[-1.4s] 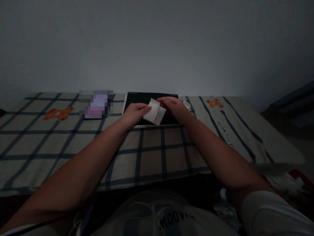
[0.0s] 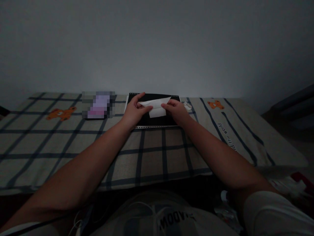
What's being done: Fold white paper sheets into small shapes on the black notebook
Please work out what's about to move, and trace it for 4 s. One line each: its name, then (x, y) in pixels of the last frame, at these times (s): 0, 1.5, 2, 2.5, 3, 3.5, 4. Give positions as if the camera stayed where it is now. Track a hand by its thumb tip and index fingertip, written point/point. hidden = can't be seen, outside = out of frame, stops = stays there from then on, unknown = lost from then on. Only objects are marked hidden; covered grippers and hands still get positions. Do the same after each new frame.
folded white paper sheet: (156, 108) (159, 111) (154, 111) (157, 115) stops
left hand: (152, 107)/(146, 94) (165, 127)/(161, 114) (165, 127)/(162, 113) (165, 126)/(156, 112) (164, 125)/(155, 110) (161, 125)/(156, 111) (158, 123)/(150, 111)
right hand: (161, 105)/(163, 106) (164, 112)/(167, 92) (161, 114)/(158, 114) (163, 117)/(159, 113) (163, 115)/(161, 114) (161, 118)/(158, 113) (164, 116)/(165, 112)

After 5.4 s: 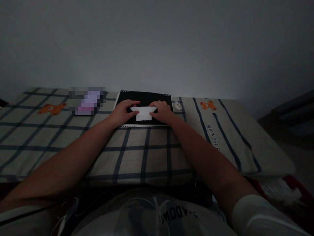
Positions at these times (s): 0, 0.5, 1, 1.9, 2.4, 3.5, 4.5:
left hand: (138, 112)/(140, 103) (136, 107)/(136, 107) (137, 107)/(137, 107) (142, 112)/(140, 112) (134, 102)/(136, 104) (143, 117)/(146, 117) (143, 119)/(146, 116)
right hand: (151, 114)/(149, 108) (150, 107)/(150, 99) (150, 107)/(151, 111) (151, 105)/(152, 105) (150, 109)/(149, 111) (151, 118)/(148, 115) (154, 117)/(150, 117)

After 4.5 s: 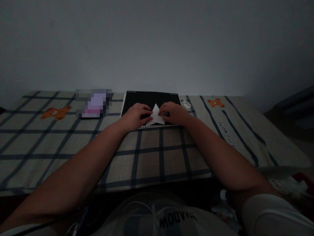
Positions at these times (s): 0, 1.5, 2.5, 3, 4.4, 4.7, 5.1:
left hand: (152, 119)/(154, 115) (152, 119)/(152, 117) (153, 120)/(155, 118) (153, 121)/(155, 118) (155, 114)/(154, 105) (155, 115)/(155, 107) (157, 118)/(156, 104)
right hand: (163, 116)/(158, 116) (161, 114)/(160, 116) (160, 117)/(161, 119) (161, 117)/(157, 115) (158, 111)/(156, 111) stops

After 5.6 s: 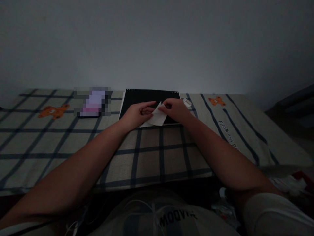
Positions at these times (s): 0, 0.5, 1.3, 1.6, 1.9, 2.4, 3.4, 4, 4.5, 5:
folded white paper sheet: (157, 117) (157, 115) (155, 118) (154, 120) (153, 119) (154, 121) (153, 110) (154, 112) (154, 113) (156, 110)
left hand: (156, 117)/(156, 103) (152, 115)/(154, 103) (154, 114)/(153, 114) (155, 115)/(153, 115) (154, 112)/(152, 113) (154, 113)/(153, 116) (149, 108)/(147, 105) (150, 113)/(148, 111) (149, 115)/(148, 115) (151, 118)/(153, 115)
right hand: (159, 108)/(162, 110) (160, 107)/(164, 109) (157, 109)/(160, 110) (156, 110)/(160, 110) (155, 112)/(158, 101) (159, 115)/(153, 102) (159, 105)/(158, 98) (160, 109)/(156, 105) (161, 111)/(156, 107) (164, 106)/(163, 108)

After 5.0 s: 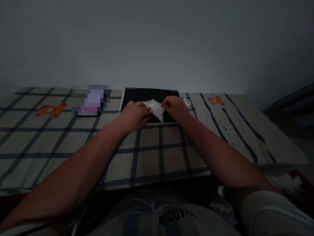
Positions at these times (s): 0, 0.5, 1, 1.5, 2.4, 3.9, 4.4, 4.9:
left hand: (150, 117)/(153, 114) (152, 118)/(155, 112) (152, 118)/(154, 111) (152, 118)/(155, 111) (158, 130)/(159, 114) (160, 130)/(158, 112) (161, 131)/(159, 114) (158, 129)/(155, 109)
right hand: (163, 106)/(162, 107) (164, 103)/(162, 106) (163, 107)/(160, 108) (162, 109)/(160, 111) (160, 110)/(161, 113) stops

